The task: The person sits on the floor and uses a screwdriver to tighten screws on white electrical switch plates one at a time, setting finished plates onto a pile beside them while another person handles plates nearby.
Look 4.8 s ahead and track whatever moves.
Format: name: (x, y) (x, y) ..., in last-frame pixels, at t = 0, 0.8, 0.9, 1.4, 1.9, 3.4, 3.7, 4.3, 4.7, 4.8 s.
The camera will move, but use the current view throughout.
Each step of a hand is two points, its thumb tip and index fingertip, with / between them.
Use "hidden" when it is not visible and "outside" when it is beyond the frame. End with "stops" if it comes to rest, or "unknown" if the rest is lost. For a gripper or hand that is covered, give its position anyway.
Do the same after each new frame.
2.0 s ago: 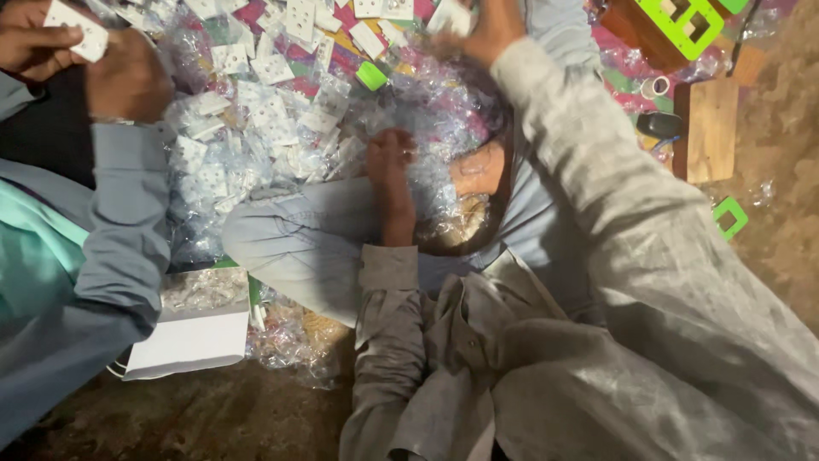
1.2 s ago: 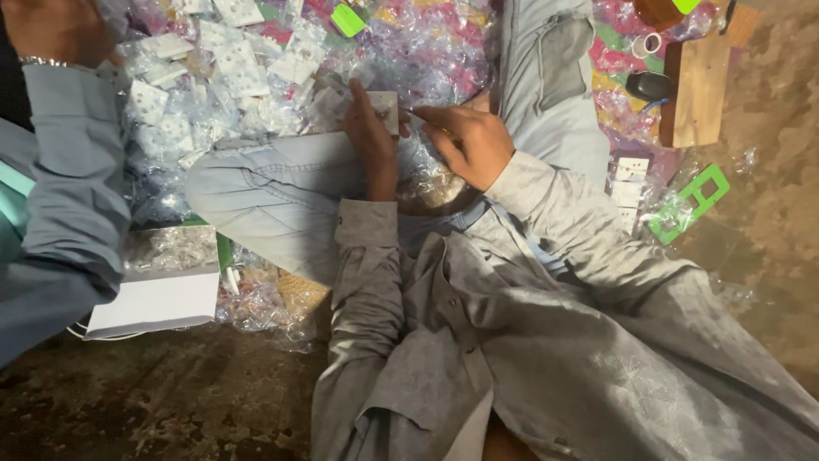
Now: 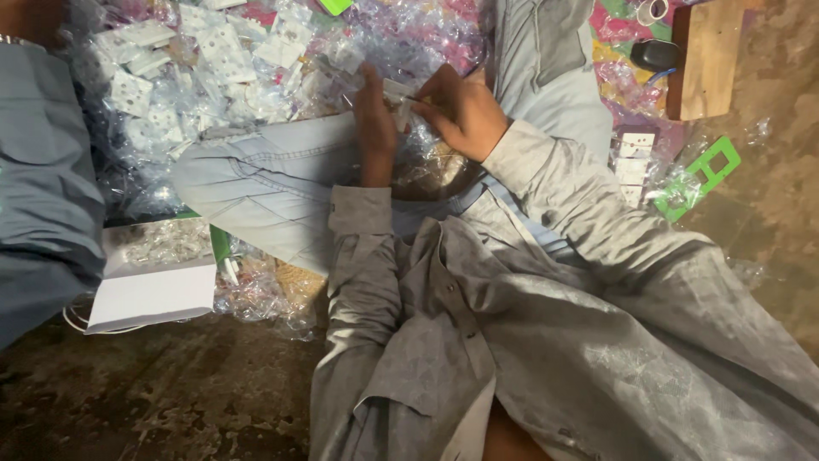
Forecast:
yellow-handled screwdriver: (420, 101) (421, 125) (425, 120) (431, 90) (454, 58) hidden hidden hidden (479, 61) (490, 56)
white switch plate: (395, 100) (395, 113) (394, 112) (398, 87) (403, 96) (353, 86) (342, 91) (329, 96) (329, 81) (337, 79)
left hand: (378, 74)/(370, 56) (404, 89)/(416, 95) (389, 82)/(404, 94) (378, 82)/(388, 83) (374, 69)/(396, 84) (324, 62)/(356, 68) (319, 69)/(345, 75) (296, 75)/(318, 75) (288, 77)/(322, 58) (299, 74)/(328, 56)
right hand: (421, 109)/(429, 96) (428, 131)/(419, 119) (433, 129)/(424, 116) (402, 101)/(411, 65) (427, 68)/(425, 76) (421, 89)/(417, 90) (411, 126)/(409, 130) (434, 129)/(431, 137) (451, 60)/(457, 64) (455, 47)/(460, 54)

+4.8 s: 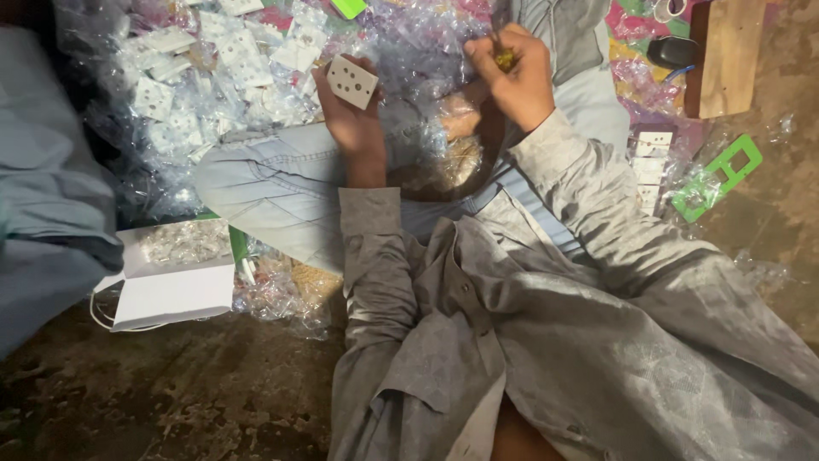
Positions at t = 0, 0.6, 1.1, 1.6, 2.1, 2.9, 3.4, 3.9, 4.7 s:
yellow-handled screwdriver: (504, 56) (467, 80) (475, 63) (477, 68) (478, 86) hidden hidden hidden hidden
white switch plate: (352, 82) (422, 82) (429, 73) (426, 70) (430, 39) (442, 50) hidden hidden hidden
left hand: (315, 77)/(343, 59) (434, 86)/(419, 45) (444, 83)/(423, 54) (440, 86)/(426, 58) (455, 43)/(425, 24) (453, 59)/(419, 18) (426, 75)/(383, 47) (351, 70)/(348, 73) (363, 71)/(358, 74)
right hand: (469, 47)/(474, 54) (438, 98)/(439, 67) (452, 70)/(445, 45) (455, 78)/(452, 63) (426, 69)/(448, 84) (458, 48)/(457, 33) outside (420, 74)/(407, 53) outside

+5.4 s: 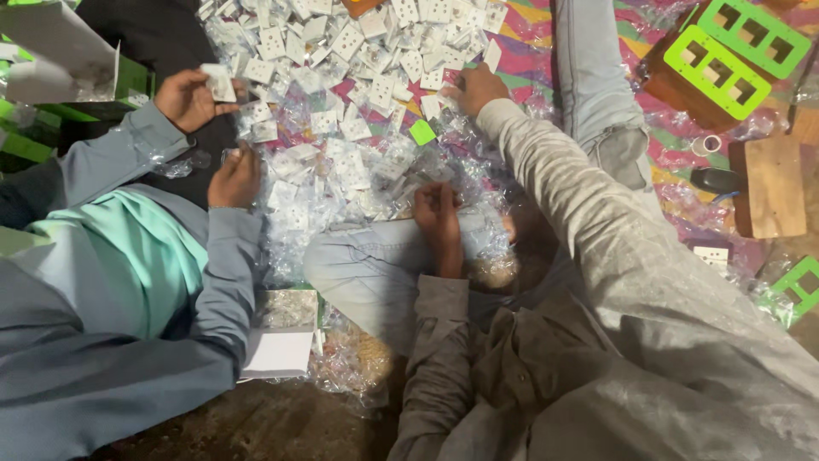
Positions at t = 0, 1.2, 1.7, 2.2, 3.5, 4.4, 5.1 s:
yellow-handled screwdriver: hidden hidden (508, 221) (499, 214) hidden hidden (487, 205)
white switch plate: (452, 92) (460, 204) (458, 202) (466, 205) (483, 237) (484, 209) (474, 212)
left hand: (447, 181)/(442, 181) (446, 184)/(445, 162) (432, 181)/(460, 195) (450, 189)/(461, 201) (483, 214)/(495, 216) (461, 191)/(465, 218) (458, 195)/(471, 202)
right hand: (443, 94)/(454, 79) (504, 208)/(485, 198) (500, 222)/(490, 208) (504, 223)/(495, 208) (507, 242)/(531, 234) (492, 215)/(497, 196) (492, 211)/(493, 199)

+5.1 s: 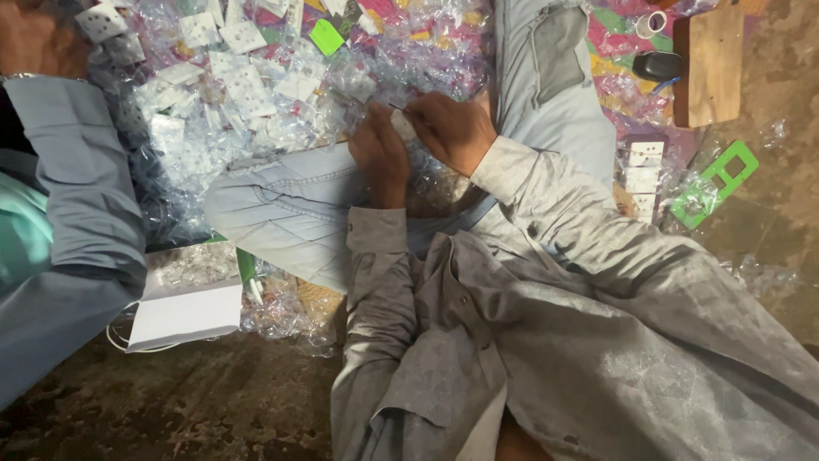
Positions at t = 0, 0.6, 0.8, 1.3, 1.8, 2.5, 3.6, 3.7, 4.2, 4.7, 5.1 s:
yellow-handled screwdriver: (407, 114) (421, 112) (426, 111) (428, 85) (425, 84) (422, 81) (445, 101) (447, 103) hidden hidden hidden
white switch plate: (398, 125) (392, 123) (388, 129) (397, 107) (381, 112) (395, 122) (404, 122) (411, 119) (408, 93) (399, 89) (390, 91)
left hand: (376, 106)/(395, 114) (354, 105)/(392, 113) (349, 102)/(393, 114) (390, 100)/(398, 96) (350, 101)/(379, 97) (363, 97)/(386, 103) (394, 104)/(411, 90) (393, 82)/(408, 70) (380, 66)/(391, 49) (368, 58)/(382, 54) (350, 70)/(381, 67)
right hand: (413, 121)/(413, 107) (406, 104)/(406, 97) (409, 124)/(404, 98) (411, 102)/(412, 95) (416, 95)/(418, 101) (425, 94)/(420, 100) (416, 129)/(412, 108) (419, 114)/(419, 102) (265, 236)/(248, 222) (418, 96)/(430, 48) (404, 95)/(411, 99)

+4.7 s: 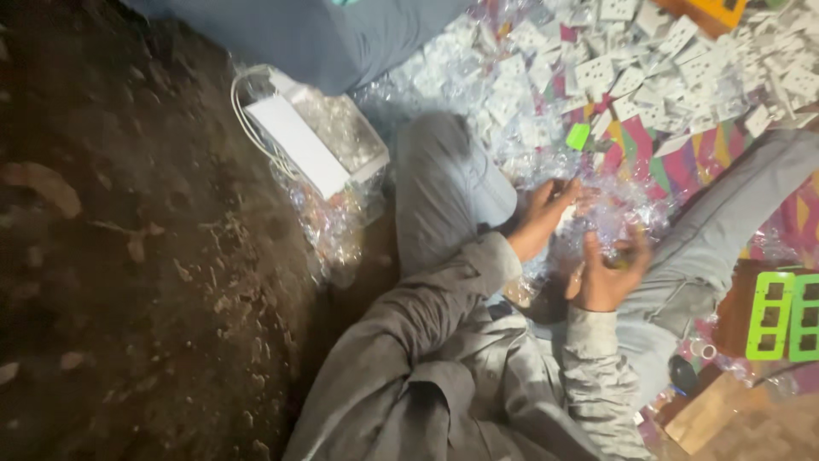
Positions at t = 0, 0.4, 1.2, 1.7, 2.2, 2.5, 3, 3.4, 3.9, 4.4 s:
yellow-handled screwdriver: hidden hidden (624, 259) (582, 248) (761, 217) (677, 190) (680, 265) (682, 327) (684, 407) (682, 436)
white switch plate: (566, 215) (562, 210) (520, 207) (560, 210) hidden hidden hidden hidden hidden hidden
white switch plate: hidden hidden hidden hidden hidden hidden hidden (655, 181) (658, 379) (673, 386)
left hand: (579, 181)/(582, 189) (567, 175)/(577, 194) (515, 161)/(533, 186) (521, 167)/(565, 184) (547, 185)/(542, 211) (546, 185)/(558, 223) (535, 182)/(537, 171) (534, 182)/(535, 196) (591, 254)/(582, 261) (646, 333)/(634, 339)
right hand: (589, 239)/(629, 228) (565, 222)/(561, 227) (618, 232)/(613, 247) (560, 233)/(588, 218) (718, 203)/(722, 205) (675, 165)/(667, 166) (644, 123)/(671, 96) (661, 178)/(673, 175) (678, 399)/(671, 381) (674, 407)/(683, 399)

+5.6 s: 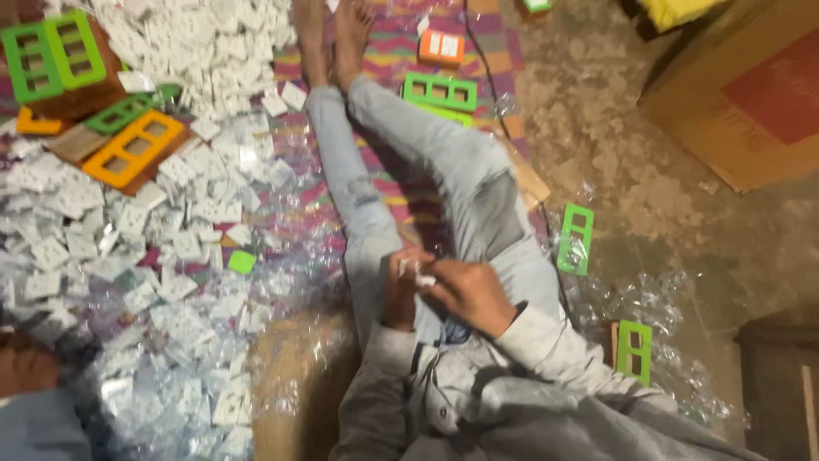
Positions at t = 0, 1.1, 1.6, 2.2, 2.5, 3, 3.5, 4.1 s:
yellow-handled screwdriver: hidden (419, 262) (417, 267) (435, 268) (437, 267) (432, 263) (444, 265) (451, 250)
white switch plate: (417, 273) (381, 249) (391, 253) (399, 250) (400, 247) (401, 253) (408, 259) (410, 258)
left hand: (406, 264)/(418, 252) (374, 249)/(382, 247) (378, 251)/(386, 254) (391, 245)/(393, 250) (391, 243)/(393, 248) (384, 246)/(396, 254) (388, 246)/(402, 256) (385, 246)/(406, 251)
right hand: (426, 289)/(425, 271) (408, 264)/(396, 252) (419, 271)/(409, 260) (425, 265)/(418, 256) (425, 263)/(421, 256) (416, 258)/(428, 255) (420, 255)/(434, 260) (425, 254)/(445, 257)

